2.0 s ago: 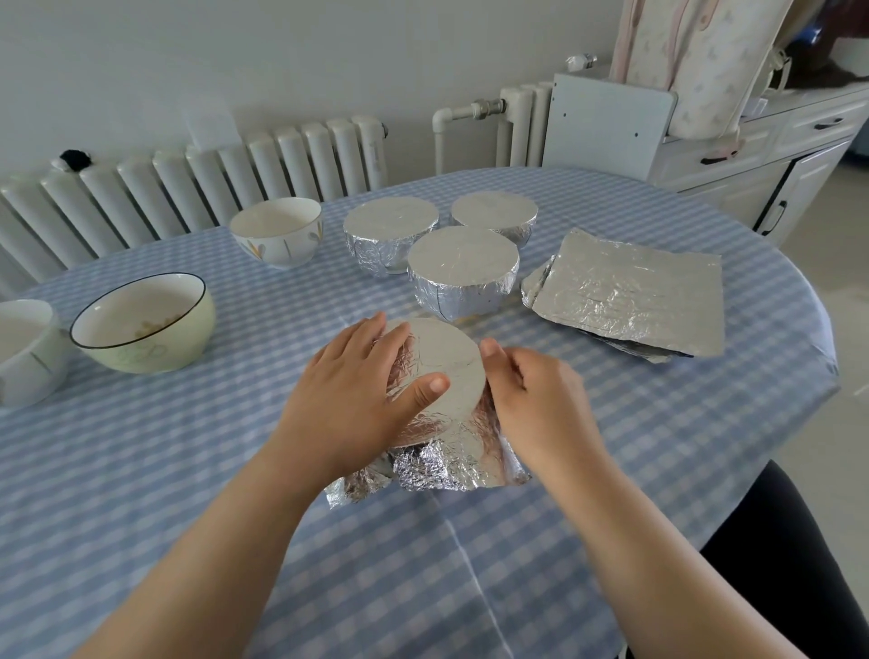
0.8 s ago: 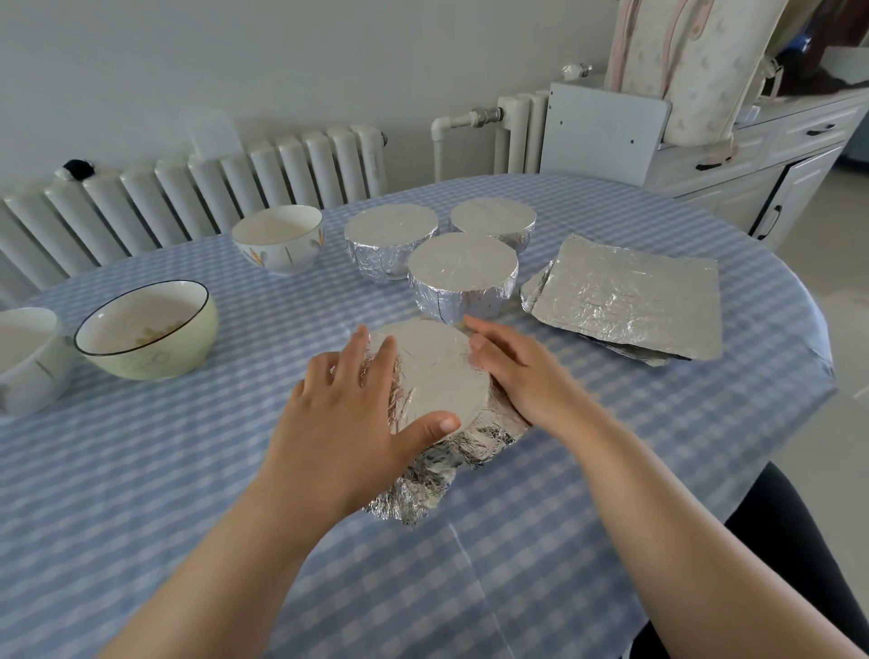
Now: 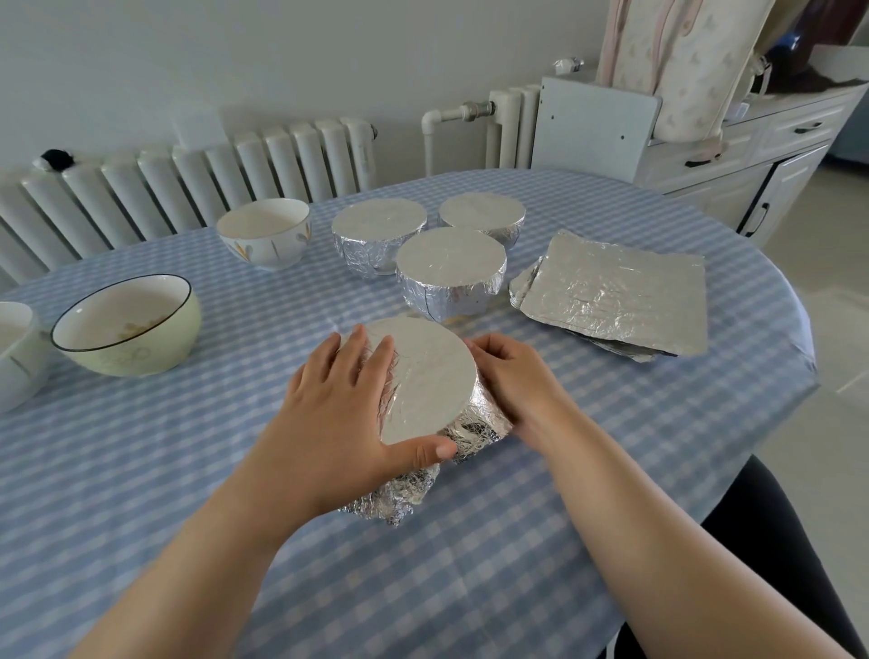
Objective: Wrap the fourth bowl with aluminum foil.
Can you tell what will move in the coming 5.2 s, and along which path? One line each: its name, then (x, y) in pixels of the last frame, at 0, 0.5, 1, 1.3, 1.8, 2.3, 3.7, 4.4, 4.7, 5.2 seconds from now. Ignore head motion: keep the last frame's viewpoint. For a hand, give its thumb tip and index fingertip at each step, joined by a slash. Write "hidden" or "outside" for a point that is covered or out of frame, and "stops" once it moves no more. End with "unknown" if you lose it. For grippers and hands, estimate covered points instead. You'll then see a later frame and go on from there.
foil-covered bowl: (417, 394) (416, 394) (412, 395) (410, 395) (411, 396) (413, 396) (413, 394) (399, 396) (407, 388) (421, 388)
left hand: (449, 444)/(387, 327) (450, 445)/(391, 327) (447, 446)/(389, 328) (449, 447)/(387, 326) (449, 447)/(387, 324) (447, 446)/(388, 325) (451, 447)/(390, 325) (390, 452)/(373, 321) (432, 434)/(361, 307) (435, 429)/(367, 314)
right hand: (455, 342)/(461, 360) (453, 374)/(447, 356) (506, 316)/(485, 307) (461, 358)/(454, 342) (478, 346)/(471, 382) (473, 354)/(464, 365) (466, 383)/(455, 379) (455, 360)/(463, 356) (457, 340)/(457, 339) (466, 324)/(466, 352)

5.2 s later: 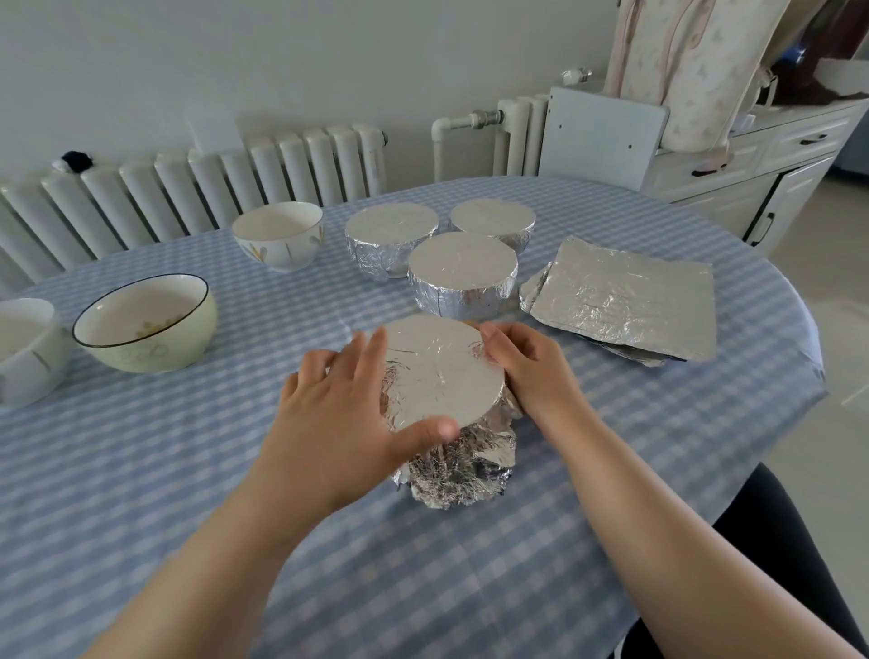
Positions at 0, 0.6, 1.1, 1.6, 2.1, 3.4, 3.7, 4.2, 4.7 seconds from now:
foil-covered bowl: (436, 387) (438, 388) (440, 388) (442, 387) (435, 385) (419, 380) (422, 382) (439, 386) (441, 388)
left hand: (454, 425)/(384, 314) (457, 411)/(415, 315) (457, 415)/(416, 320) (456, 414)/(417, 322) (439, 408)/(408, 325) (402, 381)/(387, 323) (420, 395)/(393, 323) (463, 406)/(411, 316) (465, 404)/(413, 315)
right hand: (479, 326)/(479, 353) (487, 330)/(474, 354) (491, 332)/(476, 357) (480, 349)/(473, 348) (464, 344)/(464, 361) (433, 377)/(436, 345) (475, 378)/(462, 356) (495, 338)/(478, 339) (500, 352)/(491, 378)

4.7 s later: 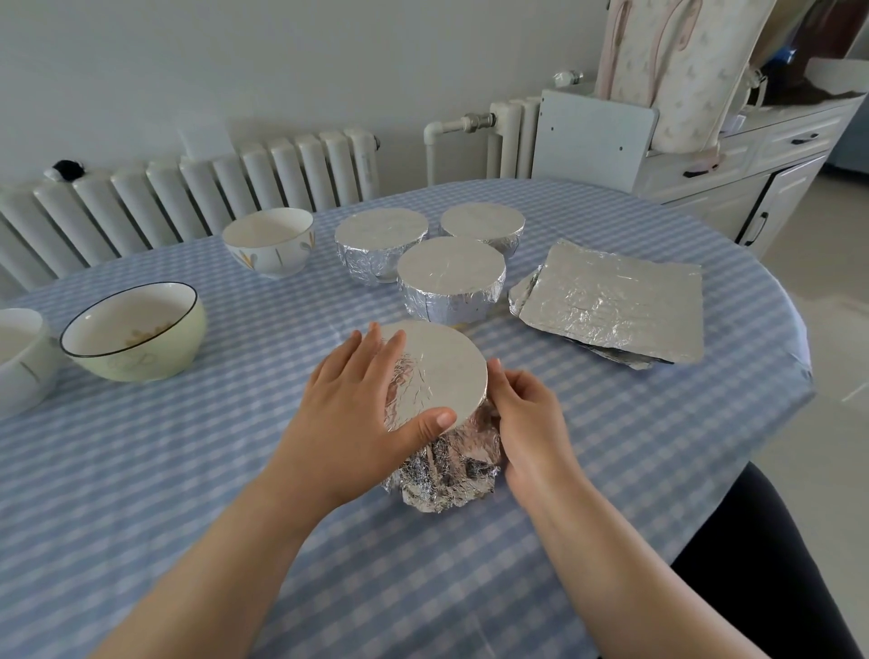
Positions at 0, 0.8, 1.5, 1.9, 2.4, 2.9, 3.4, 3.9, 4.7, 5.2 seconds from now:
foil-covered bowl: (426, 394) (427, 394) (409, 387) (409, 388) (409, 387) (410, 387) (408, 387) (406, 388) (416, 388) (417, 387)
left hand: (447, 411)/(399, 322) (447, 411)/(401, 322) (438, 388)/(388, 322) (422, 405)/(381, 314) (434, 436)/(372, 309) (432, 438)/(362, 314) (408, 440)/(364, 320) (407, 435)/(361, 316) (425, 431)/(355, 319) (431, 431)/(356, 319)
right hand: (487, 357)/(477, 384) (473, 391)/(469, 376) (447, 356)/(451, 364) (453, 351)/(455, 362) (472, 341)/(466, 361) (466, 346)/(467, 370) (468, 361)/(465, 366) (509, 358)/(488, 346) (489, 342)/(479, 371) (482, 349)/(475, 360)

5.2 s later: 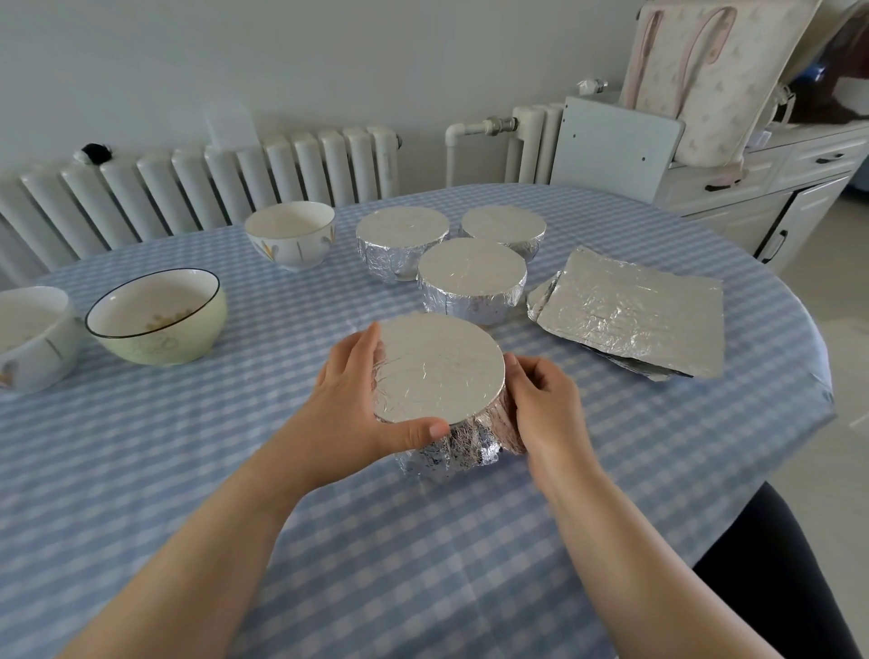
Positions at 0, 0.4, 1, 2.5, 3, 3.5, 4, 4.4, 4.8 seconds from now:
foil-covered bowl: (436, 386) (431, 383) (422, 381) (435, 385) (429, 380) (432, 379) (434, 379) (426, 372) (414, 367)
left hand: (453, 430)/(378, 315) (436, 431)/(369, 316) (419, 422)/(360, 318) (453, 429)/(373, 313) (426, 383)/(350, 306) (448, 426)/(379, 311) (447, 419)/(376, 313) (440, 416)/(375, 318) (415, 396)/(367, 319)
right hand: (501, 352)/(494, 363) (492, 347)/(485, 357) (478, 350)/(476, 351) (510, 337)/(497, 381) (504, 329)/(474, 350) (504, 344)/(486, 369) (501, 347)/(492, 368) (488, 343)/(481, 354) (474, 346)/(466, 344)

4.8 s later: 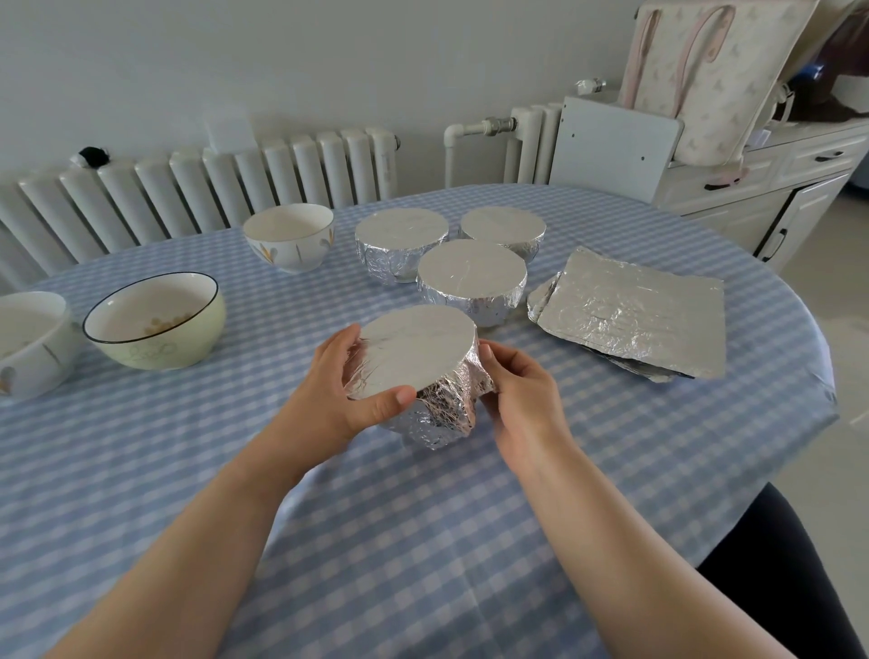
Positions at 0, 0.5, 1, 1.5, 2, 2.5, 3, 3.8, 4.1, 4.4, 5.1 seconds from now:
foil-covered bowl: (414, 371) (412, 367) (414, 364) (432, 374) (428, 375) (430, 374) (431, 374) (428, 371) (423, 369) stops
left hand: (416, 400)/(367, 322) (411, 395)/(363, 320) (438, 380)/(361, 324) (461, 400)/(369, 316) (455, 405)/(358, 320) (452, 407)/(359, 320) (454, 412)/(393, 314) (446, 408)/(385, 318) (442, 406)/(378, 319) (450, 408)/(384, 316) (457, 402)/(379, 317)
right hand: (475, 349)/(467, 347) (473, 346)/(473, 347) (520, 335)/(467, 352) (521, 317)/(475, 355) (477, 329)/(474, 383) (509, 335)/(475, 368) (490, 343)/(477, 363) (480, 336)/(478, 361) (502, 327)/(476, 360) (506, 338)/(471, 354) (494, 331)/(470, 347)

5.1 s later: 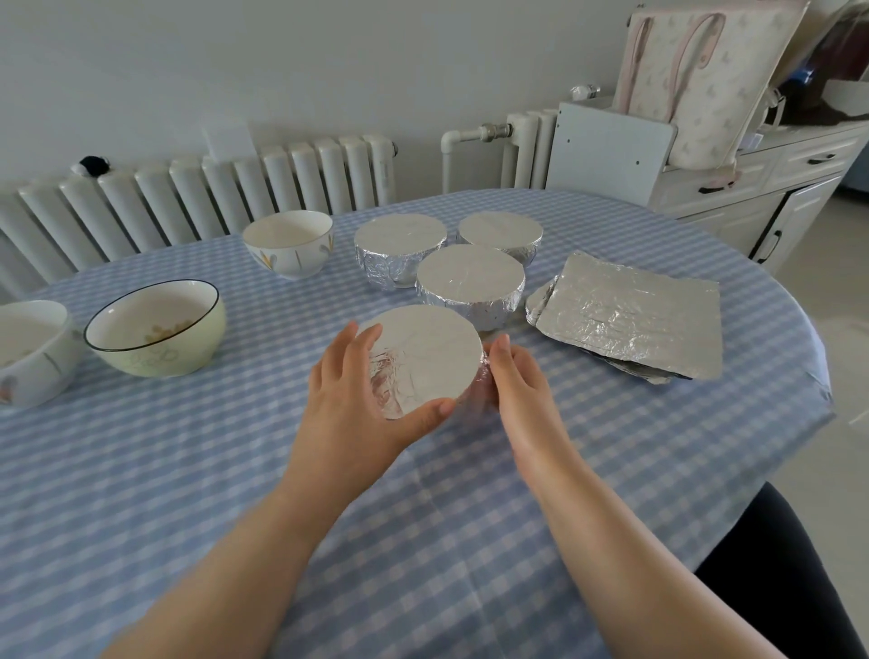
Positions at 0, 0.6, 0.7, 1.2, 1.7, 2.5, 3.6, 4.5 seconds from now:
foil-covered bowl: (422, 368) (419, 369) (419, 368) (417, 368) (418, 370) (421, 372) (388, 357) (388, 356)
left hand: (458, 405)/(379, 322) (436, 406)/(364, 320) (437, 407)/(365, 320) (440, 398)/(361, 319) (439, 398)/(359, 321) (439, 405)/(365, 323) (387, 367)/(340, 325) (388, 356)/(340, 327)
right hand: (493, 335)/(469, 351) (484, 332)/(467, 353) (486, 334)/(469, 357) (473, 337)/(472, 356) (473, 346)/(480, 343) (502, 358)/(465, 369) (450, 316)/(446, 337) (450, 338)/(443, 330)

